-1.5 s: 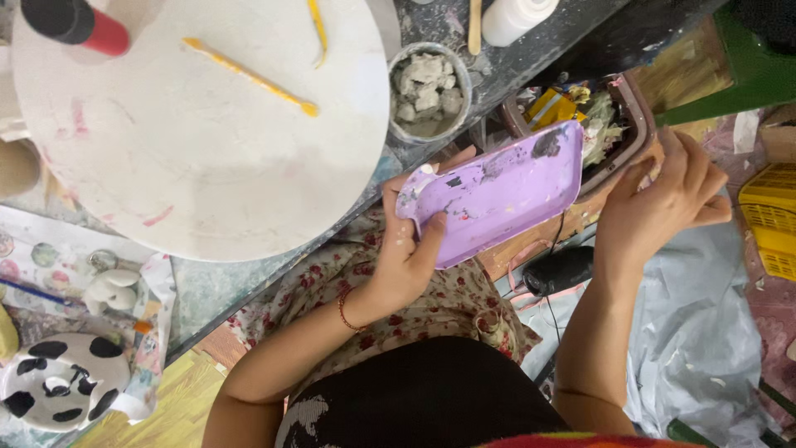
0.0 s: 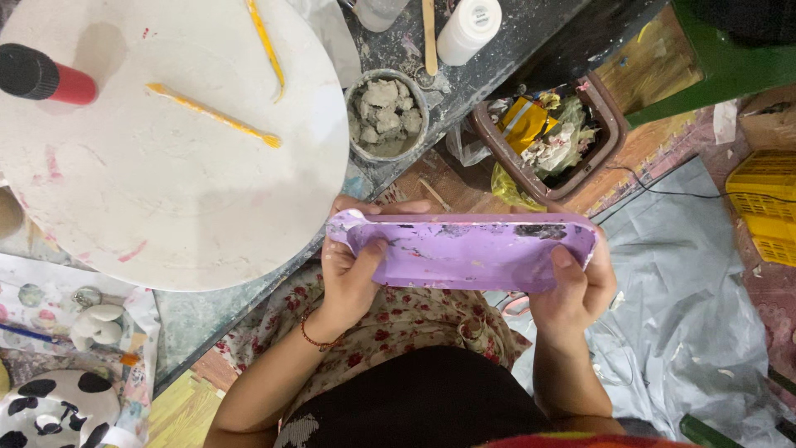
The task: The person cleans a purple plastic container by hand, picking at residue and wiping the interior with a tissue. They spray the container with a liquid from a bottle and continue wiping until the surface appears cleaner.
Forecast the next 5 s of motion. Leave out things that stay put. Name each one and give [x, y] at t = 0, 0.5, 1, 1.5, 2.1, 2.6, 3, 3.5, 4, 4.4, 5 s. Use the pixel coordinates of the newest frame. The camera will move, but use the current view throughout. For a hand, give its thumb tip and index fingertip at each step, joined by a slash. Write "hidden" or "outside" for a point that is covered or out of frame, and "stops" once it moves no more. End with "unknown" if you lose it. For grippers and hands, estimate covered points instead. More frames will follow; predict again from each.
purple plastic container: [463, 251] [462, 252] [459, 254] [456, 250] [465, 246] [510, 265] [490, 209] [410, 235] [404, 248] [399, 242] [395, 245]
left hand: [383, 242]/[378, 214] [386, 238]/[374, 218] [384, 237]/[373, 218] [379, 238]/[369, 223] [384, 247]/[375, 231] [460, 310]/[477, 266] [474, 258]/[475, 214] [374, 260]/[370, 183] [335, 307]/[361, 258] [348, 300]/[374, 248] [336, 300]/[362, 249]
right hand: [559, 256]/[557, 223] [560, 249]/[560, 224] [558, 242]/[557, 220] [542, 246]/[546, 222] [545, 225]/[556, 208] [567, 186]/[579, 179] [486, 215]/[558, 159] [405, 258]/[506, 216] [387, 260]/[508, 166] [380, 258]/[458, 163] [383, 260]/[443, 184]

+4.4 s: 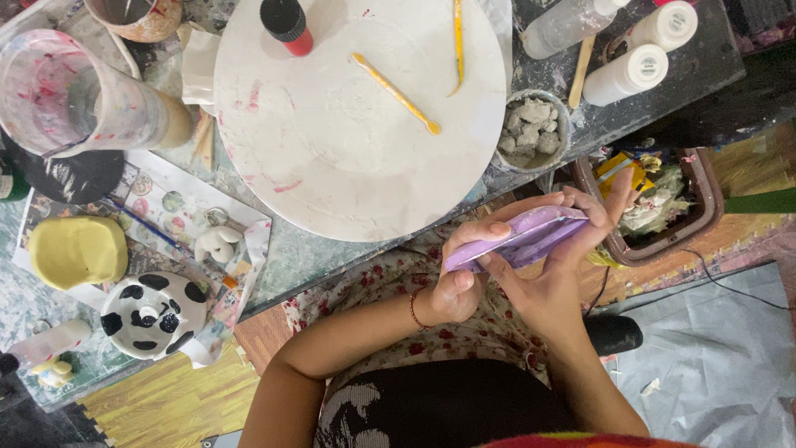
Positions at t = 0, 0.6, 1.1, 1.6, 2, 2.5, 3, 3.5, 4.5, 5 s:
purple plastic container: [519, 239] [517, 240] [511, 234] [508, 232] [509, 231] [508, 230] [518, 228] [506, 279] [493, 286] [490, 285]
left hand: [464, 275]/[504, 237] [460, 271]/[501, 233] [459, 266]/[491, 226] [457, 271]/[484, 225] [448, 260]/[477, 212] [450, 259]/[477, 206] [468, 256]/[506, 186] [463, 197]/[541, 209] [490, 200]/[529, 219] [493, 199]/[528, 220]
right hand: [482, 250]/[594, 183] [485, 253]/[574, 198] [479, 242]/[561, 193] [476, 244]/[556, 192] [480, 240]/[560, 193] [474, 238]/[565, 194] [489, 243]/[574, 190] [491, 261]/[499, 243] [494, 253]/[507, 223] [497, 235]/[504, 226]

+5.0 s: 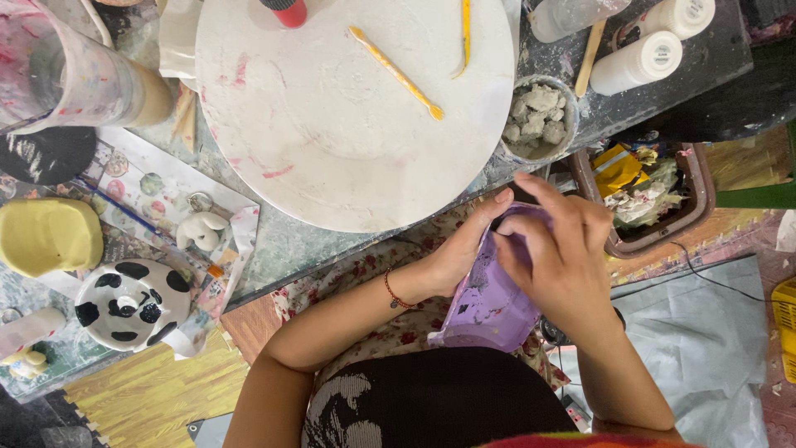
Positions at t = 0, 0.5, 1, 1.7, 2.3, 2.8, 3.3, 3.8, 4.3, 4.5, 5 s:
purple plastic container: [494, 283] [495, 283] [503, 277] [549, 276] [542, 289] [533, 291] [531, 291] stops
left hand: [500, 194]/[534, 216] [500, 197]/[535, 222] [498, 191]/[535, 221] [560, 184]/[598, 226] [550, 211]/[579, 250] [547, 213]/[582, 255] [543, 210]/[582, 237] [538, 203]/[583, 242] [541, 209]/[581, 248] stops
right hand: [503, 231]/[513, 222] [502, 237]/[522, 218] [542, 227]/[557, 228] [744, 210]/[735, 201] [582, 255]/[602, 219] [568, 245]/[563, 221] [563, 242]/[553, 216] [564, 236]/[554, 213] [552, 242]/[549, 223] stops

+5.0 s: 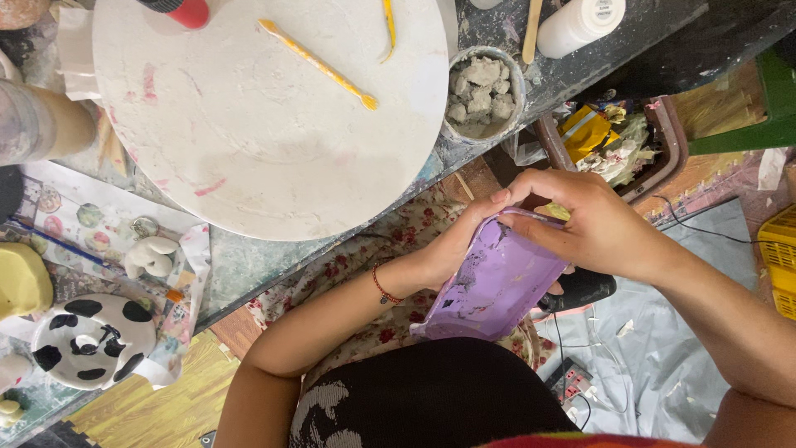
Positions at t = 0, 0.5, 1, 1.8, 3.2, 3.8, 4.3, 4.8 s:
left hand: [499, 191]/[547, 223] [498, 195]/[551, 230] [494, 192]/[543, 222] [483, 192]/[515, 212] [485, 190]/[522, 206] stops
right hand: [514, 229]/[506, 205] [509, 233]/[508, 209] [505, 228]/[501, 205] [486, 211]/[499, 212] [480, 223]/[490, 221] [485, 225]/[495, 221] [482, 233]/[489, 227] [484, 242]/[483, 230]

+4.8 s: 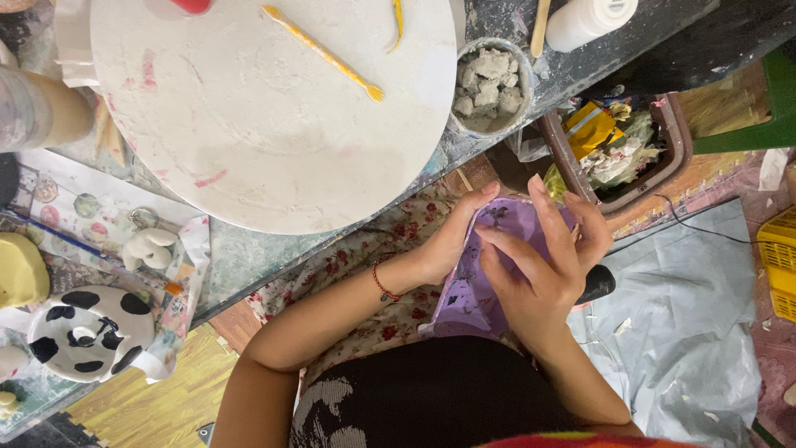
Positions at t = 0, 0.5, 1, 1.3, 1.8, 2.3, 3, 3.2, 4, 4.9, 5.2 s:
left hand: [489, 188]/[527, 209] [493, 190]/[532, 214] [491, 186]/[536, 209] [490, 188]/[534, 213] [493, 193]/[532, 216] [492, 195]/[533, 227] [489, 191]/[531, 217] [489, 193]/[532, 222] [492, 195]/[525, 232] stops
right hand: [489, 241]/[488, 230] [494, 235]/[494, 223] [502, 227]/[505, 219] [510, 227]/[540, 205] [516, 227]/[526, 212] [516, 233]/[517, 213] [503, 228]/[517, 214] [503, 229]/[517, 216] [503, 231]/[514, 216] [510, 239]/[513, 218] [506, 243]/[511, 218]

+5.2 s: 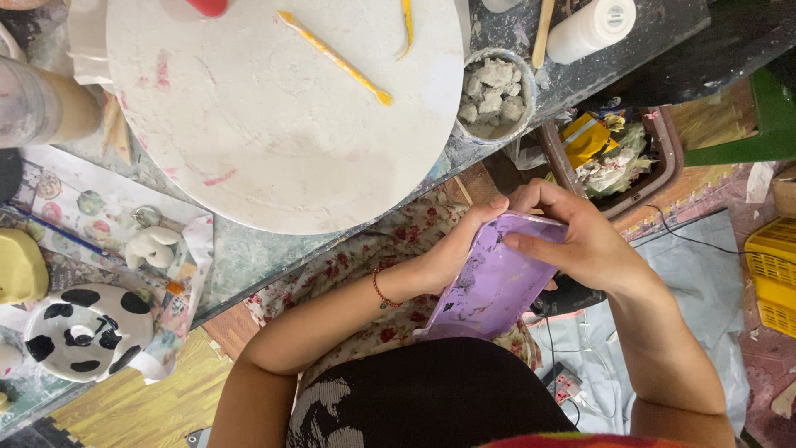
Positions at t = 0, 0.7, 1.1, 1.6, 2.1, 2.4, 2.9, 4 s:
purple plastic container: [495, 276] [495, 278] [494, 276] [493, 274] [487, 269] stops
left hand: [493, 201]/[529, 232] [500, 207]/[530, 237] [497, 203]/[526, 239] [491, 201]/[526, 231] [485, 194]/[518, 224] [482, 189]/[522, 214] [472, 179]/[513, 205] [475, 182]/[516, 211]
right hand: [507, 245]/[512, 220] [510, 242]/[523, 227] [509, 240]/[522, 224] [504, 237]/[518, 221] [481, 215]/[504, 202] [492, 213]/[521, 183] [494, 211]/[506, 210] [480, 236]/[500, 206]

